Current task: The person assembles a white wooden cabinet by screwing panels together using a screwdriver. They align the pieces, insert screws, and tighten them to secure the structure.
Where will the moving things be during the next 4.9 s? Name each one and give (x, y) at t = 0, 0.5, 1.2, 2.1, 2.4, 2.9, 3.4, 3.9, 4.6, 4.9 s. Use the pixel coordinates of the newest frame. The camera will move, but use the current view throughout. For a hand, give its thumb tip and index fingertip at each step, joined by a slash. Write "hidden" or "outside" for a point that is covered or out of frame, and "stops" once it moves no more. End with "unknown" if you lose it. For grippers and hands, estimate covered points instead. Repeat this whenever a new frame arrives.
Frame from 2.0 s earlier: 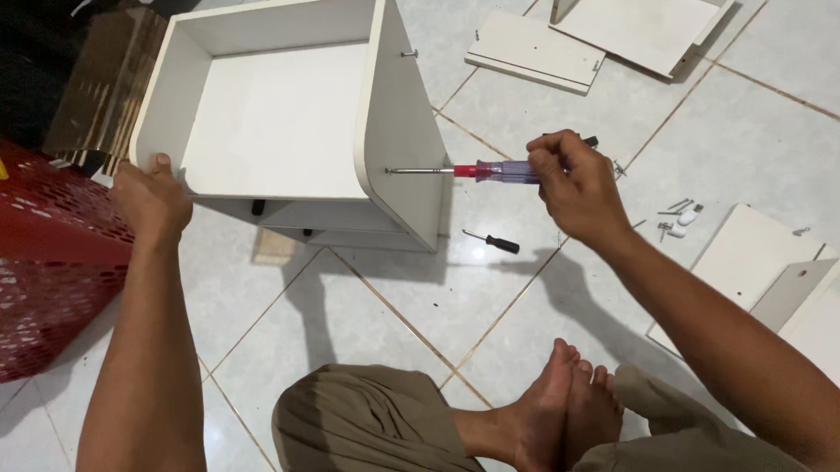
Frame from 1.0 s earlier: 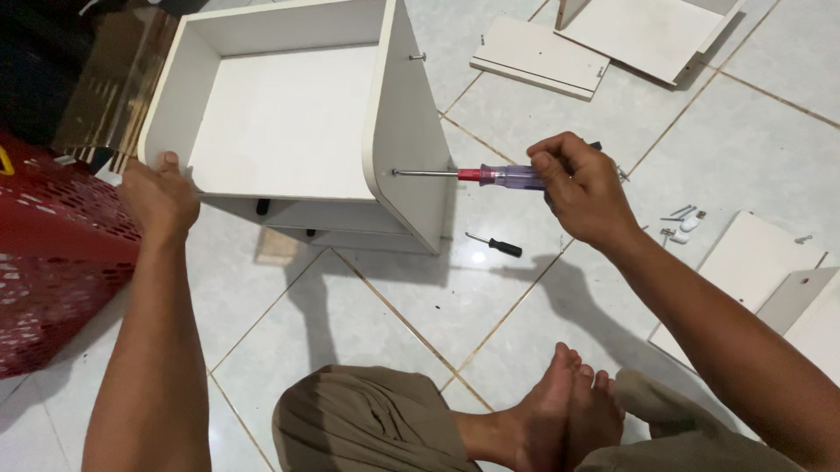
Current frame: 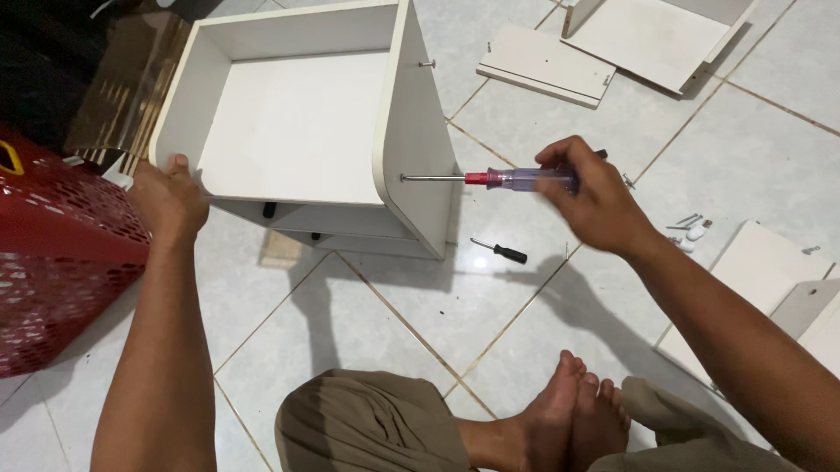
screwdriver with purple and red handle: (497, 178) (498, 179) (496, 188) (497, 187) (559, 133) (530, 79) (517, 89) (515, 95) (508, 107) (522, 84)
left hand: (182, 156)/(173, 169) (185, 157)/(171, 174) (189, 157)/(175, 174) (185, 155)/(174, 170) (173, 153)/(153, 140) (409, 67)/(400, 74) (406, 72)/(406, 82) stops
right hand: (533, 183)/(541, 162) (532, 200)/(547, 159) (519, 202)/(514, 175) (511, 203)/(498, 179) (576, 155)/(571, 130) (541, 93)/(540, 73) (529, 105)/(531, 87) (542, 115)/(522, 87) (530, 131)/(526, 105) (552, 55)/(551, 74)

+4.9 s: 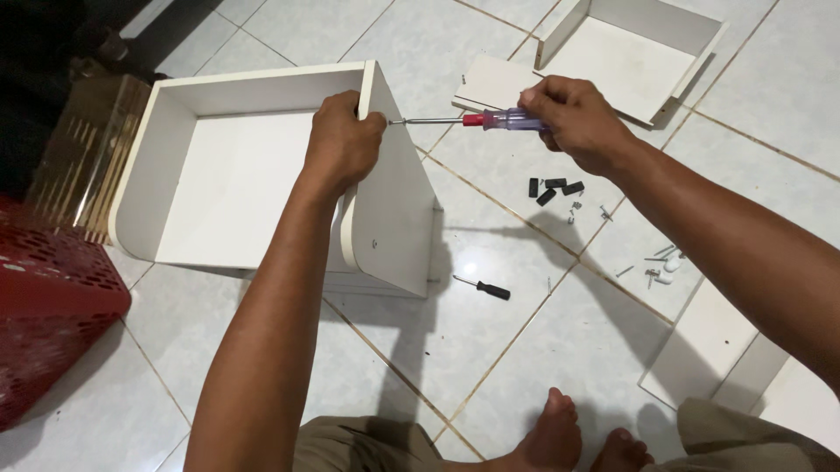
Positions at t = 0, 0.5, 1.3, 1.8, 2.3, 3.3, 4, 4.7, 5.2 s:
screwdriver with purple and red handle: (493, 119) (491, 116) (486, 120) (482, 120) (479, 121) (479, 118) (478, 120) (476, 129) (476, 119)
left hand: (376, 117)/(375, 127) (373, 118)/(371, 128) (370, 116)/(371, 123) (372, 99)/(364, 132) (371, 87)/(363, 130) stops
right hand: (521, 92)/(521, 109) (529, 111)/(534, 96) (527, 101)/(527, 104) (524, 99)/(530, 106) (508, 127)/(518, 101) (519, 95)/(522, 105) (517, 110)/(523, 102) (507, 134)/(505, 118) (508, 120)/(507, 105)

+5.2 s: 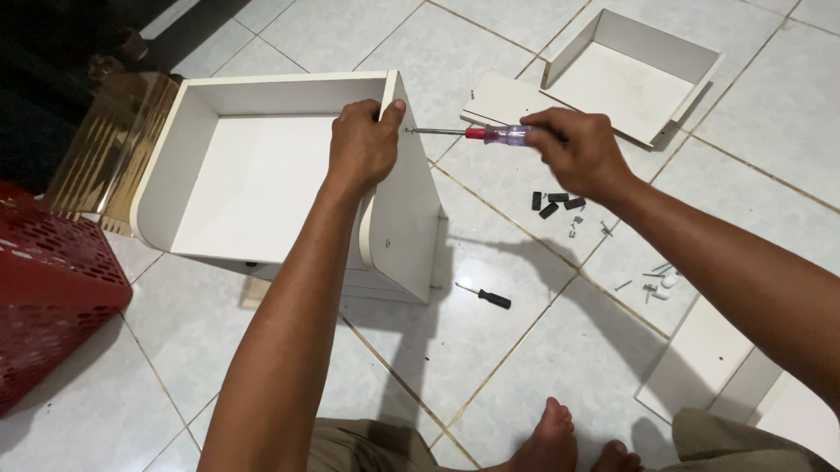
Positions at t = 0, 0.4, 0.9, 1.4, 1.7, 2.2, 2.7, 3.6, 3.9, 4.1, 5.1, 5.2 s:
screwdriver with purple and red handle: (495, 134) (494, 135) (495, 134) (495, 135) (494, 136) (493, 130) (489, 134) (487, 138) (491, 137) (491, 134) (529, 333) (518, 333)
white wooden cabinet: (304, 186) (307, 187) (306, 186) (308, 189) (307, 188) (306, 186) (305, 186) (307, 188) (307, 189) (305, 188) (321, 183) (321, 183)
left hand: (400, 98)/(389, 141) (401, 98)/(390, 138) (402, 98)/(394, 141) (405, 97)/(393, 132) (402, 100)/(393, 138) (402, 99)/(392, 138) (400, 97)/(390, 140) (402, 99)/(391, 141) (402, 103)/(390, 145) (400, 100)/(393, 138) (457, 325)/(431, 323) (444, 320)/(415, 316)
right hand: (526, 137)/(525, 123) (524, 154)/(522, 135) (521, 149)/(518, 124) (523, 138)/(525, 122) (526, 152)/(526, 133) (529, 147)/(527, 125) (522, 153)/(518, 136) (504, 159)/(494, 138) (494, 148)/(487, 130) (498, 142)/(492, 131) (538, 343)/(533, 328) (527, 341)/(520, 328)

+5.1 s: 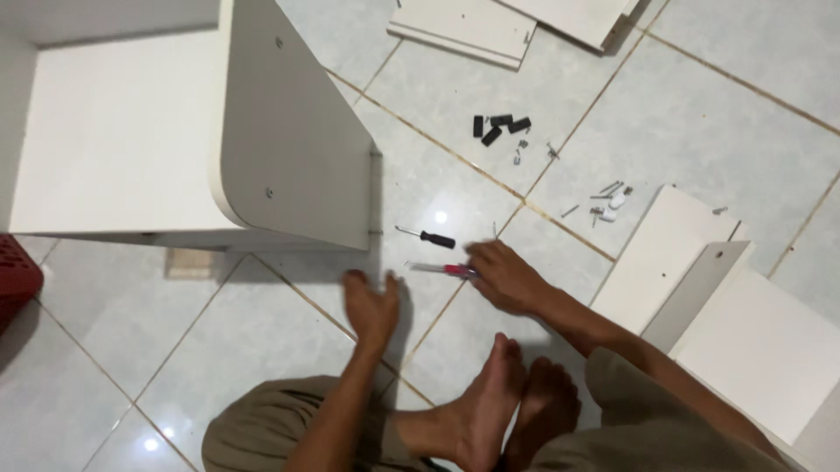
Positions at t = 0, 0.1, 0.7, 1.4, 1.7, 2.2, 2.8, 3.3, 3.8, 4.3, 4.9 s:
screwdriver with purple and red handle: (466, 271) (456, 272) (477, 258) (491, 229) (463, 236) (472, 207) (391, 186) (386, 191) (384, 192) (378, 218) (368, 199)
white wooden cabinet: (210, 131) (210, 131) (209, 135) (189, 138) (165, 130) (153, 136) (140, 141) stops
small black screwdriver: (429, 237) (427, 234) (478, 222) (473, 228) stops
left hand: (391, 272)/(365, 272) (376, 269)/(346, 268) (335, 202)/(331, 203) (254, 202)/(252, 202) (221, 189)/(223, 191) (154, 188)/(163, 193) (98, 162)/(110, 165) (101, 160)/(129, 172) (96, 161)/(134, 197) (95, 161)/(129, 188) (92, 164)/(119, 173)
right hand: (475, 281)/(470, 266) (465, 280)/(459, 267) (486, 268)/(487, 252) (501, 245)/(497, 224) (481, 250)/(471, 225) (495, 226)/(485, 194) (419, 197)/(402, 172) (412, 202)/(391, 180) (416, 203)/(391, 183) (439, 242)/(392, 224) (394, 211)/(377, 183)

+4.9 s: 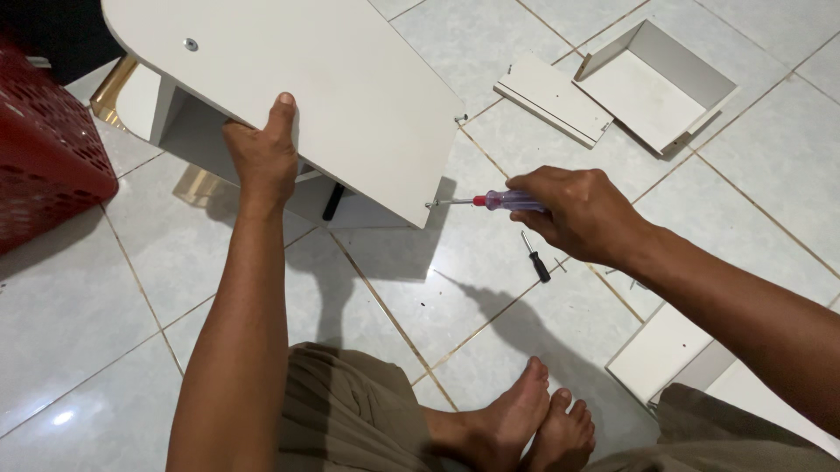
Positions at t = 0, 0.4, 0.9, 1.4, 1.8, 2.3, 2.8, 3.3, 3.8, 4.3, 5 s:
screwdriver with purple and red handle: (496, 199) (489, 197) (486, 194) (476, 187) (468, 185) (465, 183) (470, 172) (469, 174) (452, 166) (451, 153) (554, 247)
white wooden cabinet: (281, 98) (279, 97) (277, 96) (260, 87) (268, 97) (264, 94) (267, 95) (260, 99) (249, 96) (251, 88) (306, 141)
left hand: (287, 94)/(292, 110) (288, 94)/(291, 110) (283, 91)/(286, 104) (267, 91)/(278, 111) (272, 96)/(287, 115) (270, 92)/(284, 115) (270, 89)/(283, 109) (266, 91)/(282, 114) (250, 86)/(268, 106) (251, 79)/(268, 100) (302, 145)/(319, 162)
right hand: (515, 215)/(509, 189) (505, 206)/(505, 181) (503, 205)/(511, 192) (507, 204)/(489, 182) (507, 191)/(476, 178) (474, 190)/(496, 181) (490, 177)/(492, 167) (495, 184)/(468, 170) (492, 171)/(453, 155) (475, 161)/(439, 150) (607, 273)/(553, 240)

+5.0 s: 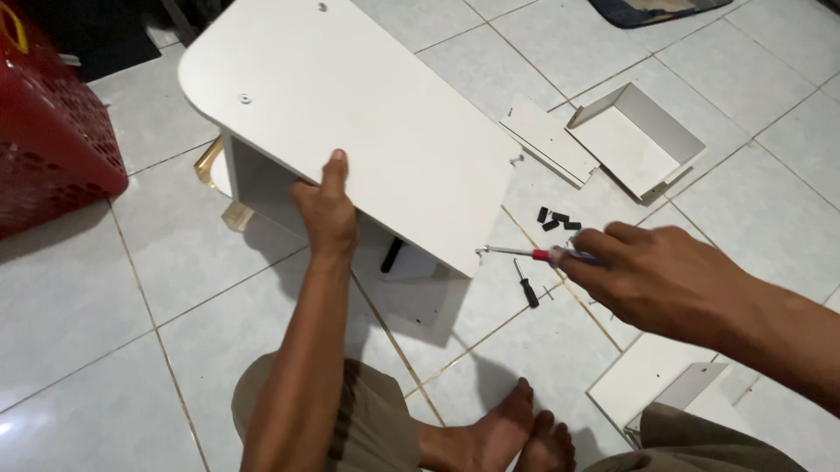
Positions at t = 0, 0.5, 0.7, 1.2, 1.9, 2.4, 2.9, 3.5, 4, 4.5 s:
screwdriver with purple and red handle: (558, 257) (586, 305) (576, 305) (563, 291) (536, 264) (534, 262) (517, 253) (484, 243) (493, 224) (503, 223)
white wooden cabinet: (348, 147) (389, 167) (387, 164) (380, 154) (366, 144) (371, 145) (364, 144) (338, 145) (334, 144) (330, 147)
left hand: (341, 150)/(351, 168) (380, 172)/(386, 197) (375, 168)/(384, 185) (362, 158)/(369, 167) (342, 144)/(349, 139) (348, 143)/(355, 141) (371, 217)/(372, 219) (422, 224)/(428, 235) (428, 228)/(422, 253) (421, 224)/(433, 234)
right hand: (602, 281)/(557, 251) (618, 332)/(582, 300) (614, 332)/(573, 300) (592, 314)/(556, 287) (553, 287)/(525, 262) (546, 278)/(525, 259) (544, 272)/(508, 250) (527, 266)/(489, 239) (531, 247)/(498, 220) (544, 238)/(513, 206)

